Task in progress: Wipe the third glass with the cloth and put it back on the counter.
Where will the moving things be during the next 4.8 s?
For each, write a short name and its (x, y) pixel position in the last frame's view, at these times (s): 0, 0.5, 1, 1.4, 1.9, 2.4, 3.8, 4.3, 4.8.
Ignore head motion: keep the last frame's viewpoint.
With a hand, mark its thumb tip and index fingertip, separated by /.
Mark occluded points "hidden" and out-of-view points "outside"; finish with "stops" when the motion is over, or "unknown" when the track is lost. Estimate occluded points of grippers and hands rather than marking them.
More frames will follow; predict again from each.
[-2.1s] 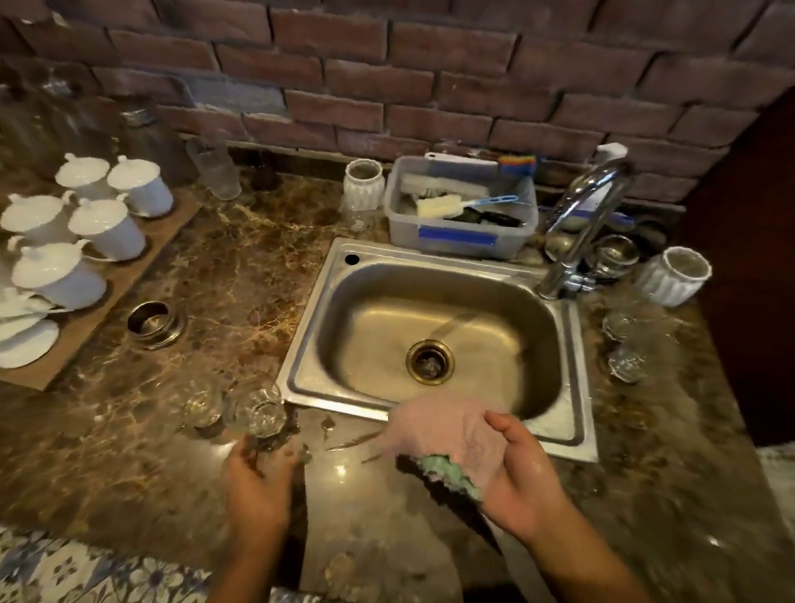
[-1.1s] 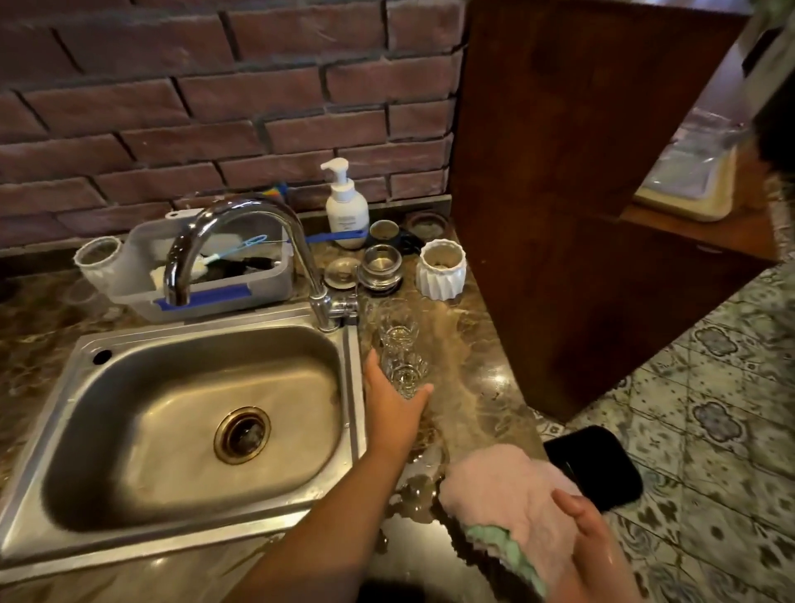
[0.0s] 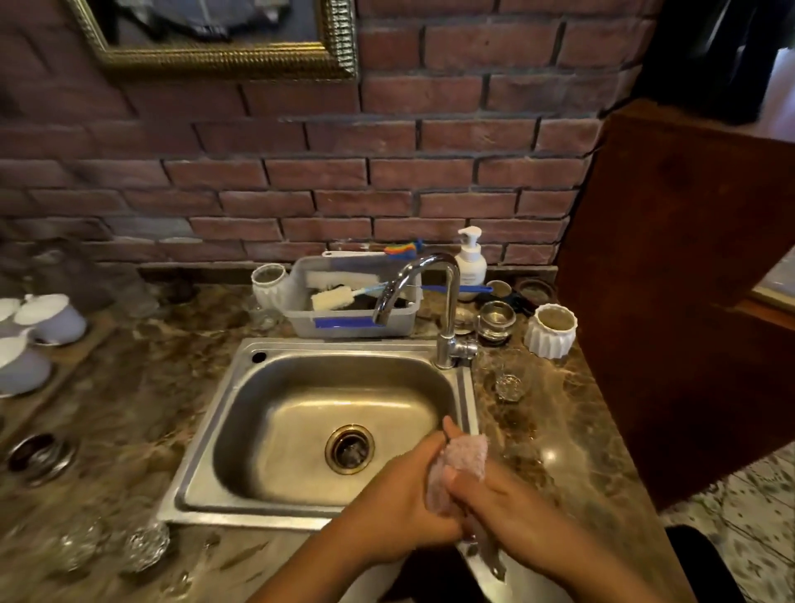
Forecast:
pink and green cloth: (460, 472) (446, 456) (430, 438) (341, 453) (381, 454) (344, 461) (246, 594) (278, 572) (269, 573)
clear faceted drinking glass: hidden hidden (348, 475) (345, 518) (354, 513) (304, 481) (195, 563) (201, 527) (208, 526)

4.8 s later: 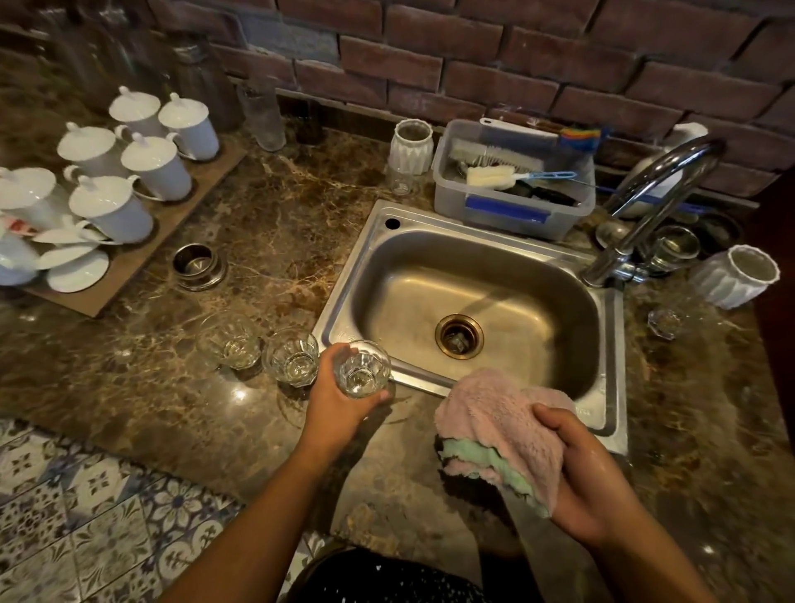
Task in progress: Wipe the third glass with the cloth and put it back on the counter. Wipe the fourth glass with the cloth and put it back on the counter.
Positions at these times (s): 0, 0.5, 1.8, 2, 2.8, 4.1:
pink and green cloth: (499, 435) (547, 445) outside outside (769, 321) (794, 361)
clear faceted drinking glass: (672, 318) (672, 318) (685, 307) (700, 328) (723, 363) (702, 380)
left hand: (387, 399)/(356, 351) (377, 419)/(340, 364) (717, 332)/(669, 289) (733, 354)/(702, 319) outside/(690, 267) (773, 309)/(675, 296)
right hand: (532, 420)/(476, 409) (586, 443)/(515, 411) unknown

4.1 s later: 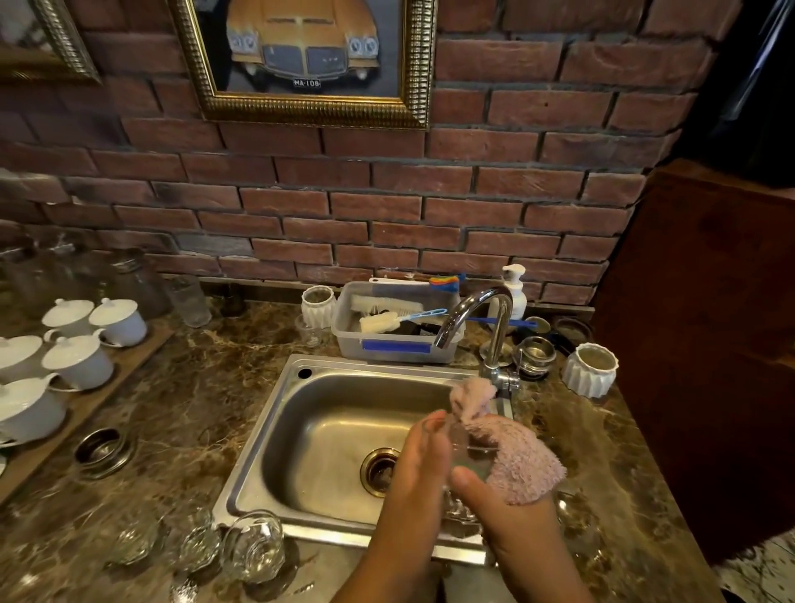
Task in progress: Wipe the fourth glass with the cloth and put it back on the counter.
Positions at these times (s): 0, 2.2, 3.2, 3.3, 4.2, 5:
pink and green cloth: (512, 450) (493, 559) (479, 554) (483, 553) outside outside
clear faceted drinking glass: (465, 479) (439, 519) (336, 555) (336, 555) (328, 559) (328, 559)
left hand: (454, 419)/(456, 411) (482, 582)/(433, 472) (360, 596)/(330, 529) (358, 597)/(330, 530) (525, 553)/(526, 558) outside
right hand: (438, 481)/(452, 429) (474, 502)/(450, 503) (490, 515)/(465, 495) (492, 517)/(469, 495) (570, 593)/(523, 578) outside

